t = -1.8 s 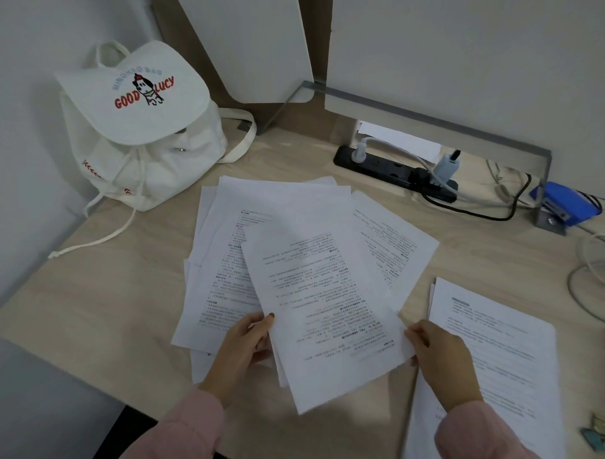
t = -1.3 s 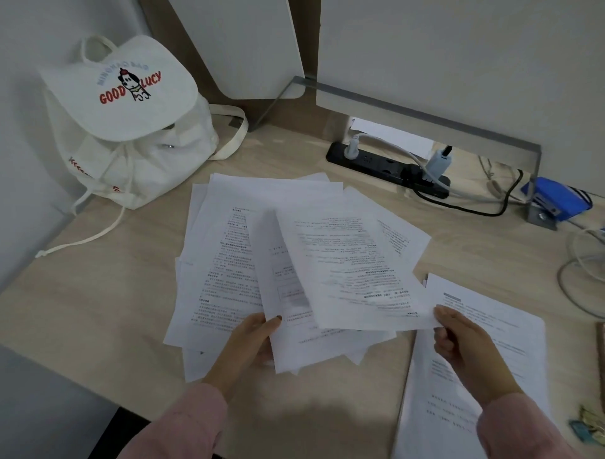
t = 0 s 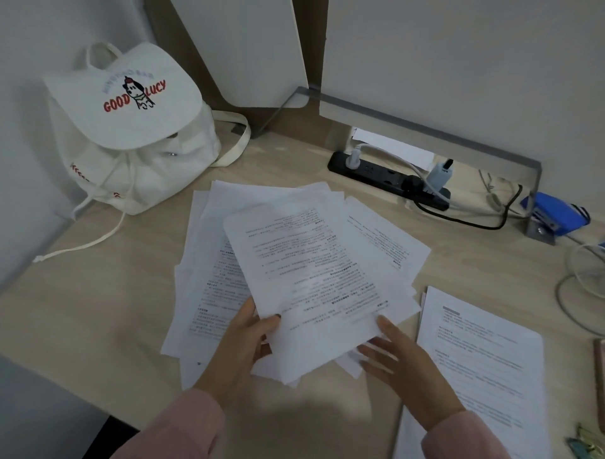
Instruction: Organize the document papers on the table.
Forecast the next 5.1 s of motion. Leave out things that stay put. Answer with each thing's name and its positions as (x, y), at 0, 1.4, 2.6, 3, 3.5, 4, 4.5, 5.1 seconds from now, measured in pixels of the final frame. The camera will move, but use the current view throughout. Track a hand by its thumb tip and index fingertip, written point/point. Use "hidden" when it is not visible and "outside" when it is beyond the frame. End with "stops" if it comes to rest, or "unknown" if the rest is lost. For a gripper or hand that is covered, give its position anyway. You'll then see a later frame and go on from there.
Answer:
densely printed paper sheet: (307, 279) (253, 292) (253, 294) (285, 308) (271, 296) (259, 284) (246, 272) hidden
printed white paper sheets: (373, 279) (207, 240) hidden (315, 391) (304, 411) (303, 409) (249, 408) hidden
paper sheet with boxed text: (227, 251) (227, 251) (294, 189) (315, 153) (299, 315) (288, 315) (319, 318) (213, 290)
left hand: (281, 315)/(281, 282) (214, 258)/(207, 246) (211, 272)/(216, 255) (239, 279)/(246, 267) (249, 306)/(254, 295) (234, 303)/(243, 299) (217, 302)/(225, 298) (200, 288)/(204, 282)
right hand: (374, 322)/(366, 322) (309, 287)/(319, 277) (372, 256)/(360, 247) (390, 272)/(375, 249) (359, 353)/(341, 350) (324, 349)/(320, 335) (408, 289)/(410, 298) (266, 231)/(262, 210)

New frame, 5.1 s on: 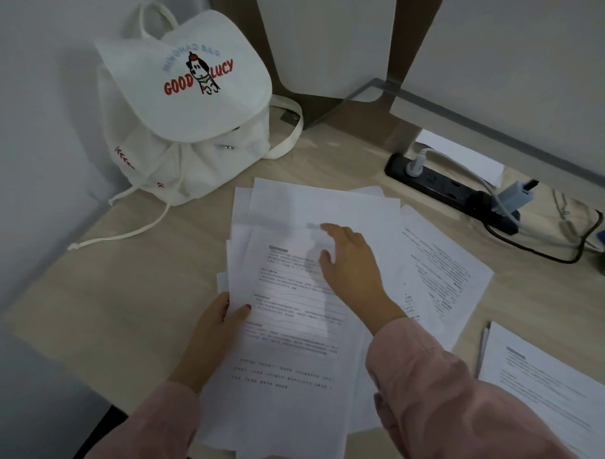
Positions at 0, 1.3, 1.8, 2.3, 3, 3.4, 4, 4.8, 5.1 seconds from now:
paper sheet with boxed text: (288, 331) (232, 335) (275, 347) (269, 311) (262, 266) (291, 221) hidden hidden hidden
paper sheet with boxed text: (321, 213) (370, 215) (387, 349) (394, 350) (306, 346) (337, 306) (387, 311) (532, 452) outside
left hand: (248, 301)/(252, 294) (168, 341)/(174, 318) (262, 330)/(269, 317) (251, 306)/(263, 303) (263, 320)/(259, 297) (272, 290)/(277, 257) (318, 314)/(334, 287) (486, 412)/(492, 411) (499, 439)/(518, 422)
right hand: (326, 246)/(322, 221) (431, 251)/(411, 249) (463, 343)/(451, 350) (460, 296)/(430, 280) (332, 284)/(335, 249) (394, 314)/(391, 284) (445, 342)/(445, 313) outside outside

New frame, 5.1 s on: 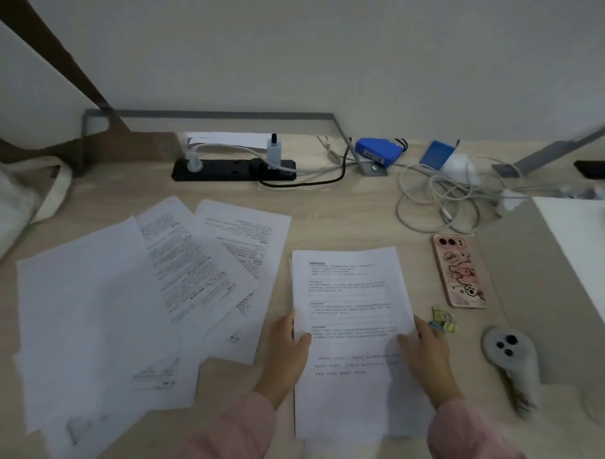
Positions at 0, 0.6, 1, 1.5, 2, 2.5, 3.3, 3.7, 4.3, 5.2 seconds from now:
paper sheet with boxed text: (354, 336) (337, 307) stops
paper sheet with boxed text: (95, 317) (95, 317) (95, 317) (134, 299) (87, 236) (150, 299) (155, 366) (120, 369) (66, 447) (59, 309)
densely printed paper sheet: (189, 270) (189, 270) (189, 270) (185, 262) (193, 268) (194, 231) (172, 272) (156, 355) (103, 357) (130, 326)
densely printed paper sheet: (161, 379) (161, 379) (161, 379) (161, 379) (161, 379) (161, 379) (161, 379) (161, 379) (161, 379) (193, 185)
left hand: (305, 334)/(317, 314) (165, 348)/(154, 323) (108, 378)/(76, 356) (53, 390)/(70, 368) outside outside (11, 355)/(16, 343) outside/(22, 331) (38, 324)/(40, 311) (33, 317)/(46, 314)
right hand: (402, 337)/(404, 317) (280, 306)/(271, 295) (228, 296)/(243, 272) (221, 295)/(252, 278) (246, 262)/(248, 252) (262, 235)/(254, 219) (241, 263)/(231, 259) (168, 243)/(166, 253) (165, 250)/(177, 237) (245, 202)/(238, 200)

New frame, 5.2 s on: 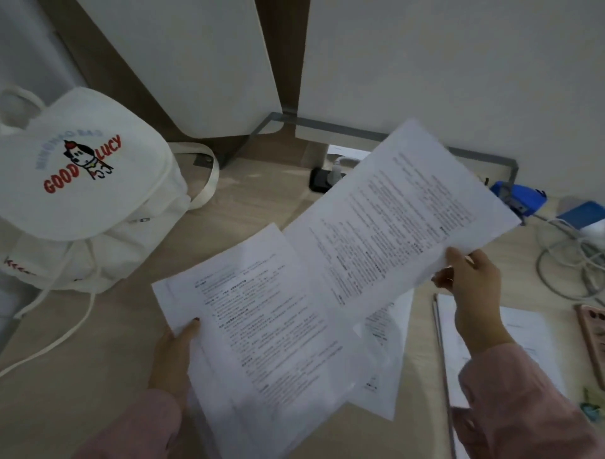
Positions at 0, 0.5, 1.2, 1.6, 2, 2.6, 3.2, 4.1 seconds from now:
paper sheet with boxed text: (170, 293) (178, 343) hidden hidden hidden hidden hidden hidden
densely printed paper sheet: (265, 336) (267, 337) (268, 257) (257, 254) (256, 266) (264, 256) hidden hidden
densely printed paper sheet: (397, 222) (351, 285) (278, 330) (220, 314) (234, 340) (244, 325) (215, 312) (177, 297)
paper sheet with boxed text: outside outside outside outside (345, 344) (467, 326) (329, 305) (272, 321)
densely printed paper sheet: (383, 345) (383, 345) (383, 345) (383, 345) (382, 333) outside (509, 343) (509, 346)
left hand: (199, 318)/(200, 312) (217, 334)/(215, 322) (263, 347)/(258, 327) (190, 339)/(189, 331) (207, 365)/(205, 351) (219, 349)/(214, 337) (241, 334)/(251, 331) (209, 341)/(210, 334)
right hand: (450, 251)/(442, 247) (377, 332)/(371, 325) (302, 394)/(291, 402) (368, 363)/(401, 339) (365, 353)/(383, 348) (499, 310)/(497, 294) (383, 336)/(376, 320) (451, 305)/(440, 290)

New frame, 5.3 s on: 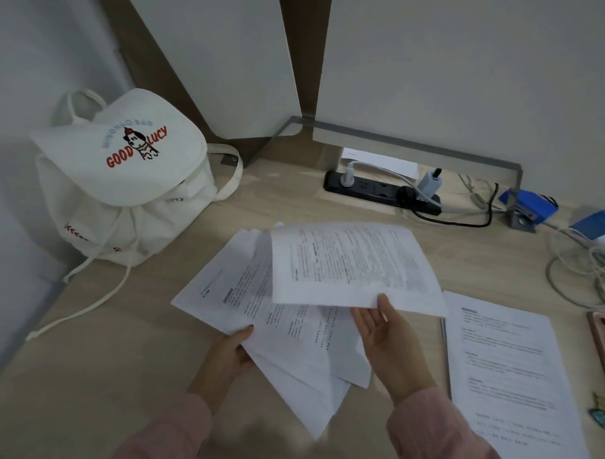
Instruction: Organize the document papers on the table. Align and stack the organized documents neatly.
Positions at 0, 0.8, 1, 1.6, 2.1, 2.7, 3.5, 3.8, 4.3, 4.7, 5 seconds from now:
stack of printed documents: (510, 374) (510, 374) (510, 374) (510, 374) (510, 374) (510, 374) (506, 390) (448, 376) (397, 294) (379, 287) (376, 287)
densely printed paper sheet: (350, 265) (285, 265) (309, 243) (340, 278) (364, 272) (468, 358) (501, 385) (441, 370) hidden hidden hidden
left hand: (256, 326)/(262, 315) (231, 283)/(241, 271) (248, 254)/(256, 235) (275, 264)/(280, 259) (305, 283)/(310, 277) (419, 315)/(429, 310) (448, 365)/(450, 345) (398, 357)/(406, 339) (325, 282)/(336, 264) (321, 284)/(326, 267) (320, 284)/(325, 270)
right hand: (371, 291)/(365, 280) (380, 297)/(398, 281) (376, 244)/(378, 217) (394, 282)/(387, 259) (396, 295)/(397, 280) (519, 345)/(505, 334) (546, 385)/(541, 380) (479, 367)/(467, 348) (448, 315)/(431, 290) (408, 307)/(409, 281) (412, 311)/(409, 274)

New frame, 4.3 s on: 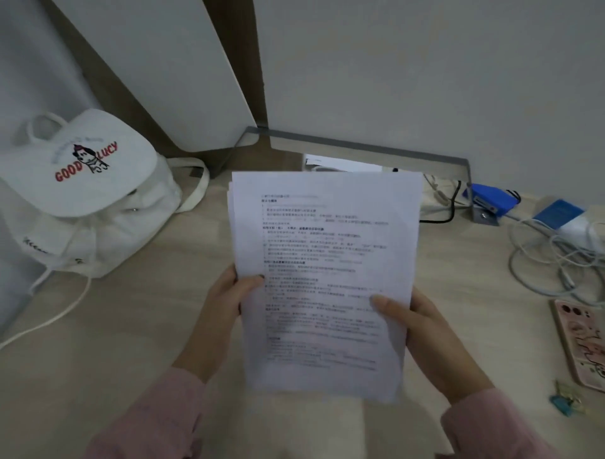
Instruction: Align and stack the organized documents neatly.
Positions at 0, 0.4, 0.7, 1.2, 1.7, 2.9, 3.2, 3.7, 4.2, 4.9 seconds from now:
stack of printed documents: (324, 284) (305, 278) (304, 278) (300, 278) (311, 284) (324, 260) (316, 304) (317, 306) (321, 319) (303, 254)
left hand: (262, 278)/(272, 260) (250, 278)/(253, 262) (250, 279)/(250, 265) (214, 206)/(232, 217) (229, 213)/(245, 224) (250, 212)/(259, 211) (238, 290)/(239, 273) (236, 300)/(234, 288) (236, 285)/(249, 284) (241, 232)/(247, 213)
right hand: (373, 302)/(360, 279) (332, 295)/(334, 271) (334, 299)/(338, 265) (345, 289)/(342, 262) (355, 298)/(350, 274) (414, 303)/(399, 286) (385, 317)/(378, 301) (383, 318)/(376, 306) (390, 307)/(379, 296) (374, 334)/(364, 312)

